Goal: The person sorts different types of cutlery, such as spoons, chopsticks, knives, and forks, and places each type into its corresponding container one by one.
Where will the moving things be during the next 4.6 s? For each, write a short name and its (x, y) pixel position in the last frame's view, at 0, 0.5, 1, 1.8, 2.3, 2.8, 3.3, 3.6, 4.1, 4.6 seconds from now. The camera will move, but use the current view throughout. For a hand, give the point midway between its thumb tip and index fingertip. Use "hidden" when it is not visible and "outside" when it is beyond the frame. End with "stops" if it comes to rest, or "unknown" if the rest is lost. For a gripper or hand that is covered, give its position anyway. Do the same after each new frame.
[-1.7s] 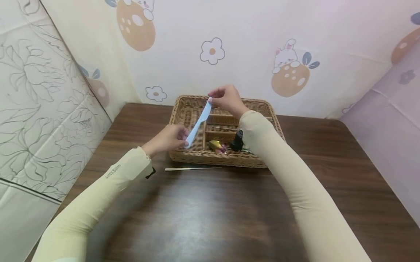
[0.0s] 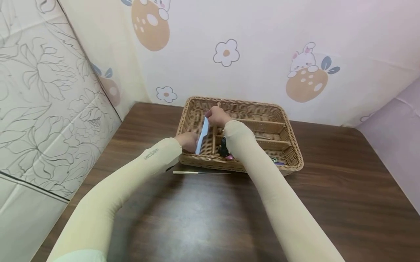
light blue plastic knife: (202, 135) (198, 139) (198, 140) (215, 149) stops
left hand: (200, 147) (200, 146) (201, 146) (200, 144) (206, 152) (197, 170) (189, 176) (186, 174) stops
right hand: (214, 118) (210, 124) (209, 128) (214, 124) (229, 134) (238, 160) (233, 177) (232, 178) (234, 181) (237, 180)

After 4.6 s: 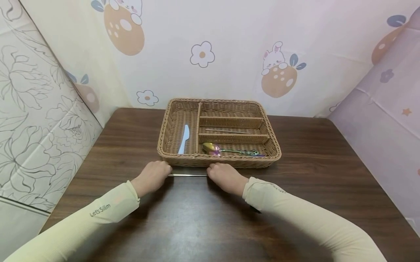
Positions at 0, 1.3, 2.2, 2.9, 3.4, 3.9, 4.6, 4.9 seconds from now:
metal chopstick with pale handle: (188, 175) (204, 152) (224, 123) (229, 114) (230, 117) (229, 120) (228, 126) (229, 127)
left hand: (169, 175) (180, 154) (201, 124) (210, 112) (214, 114) (212, 118) (213, 123) (215, 125)
right hand: (220, 175) (236, 153) (257, 123) (261, 113) (261, 115) (257, 119) (255, 124) (257, 127)

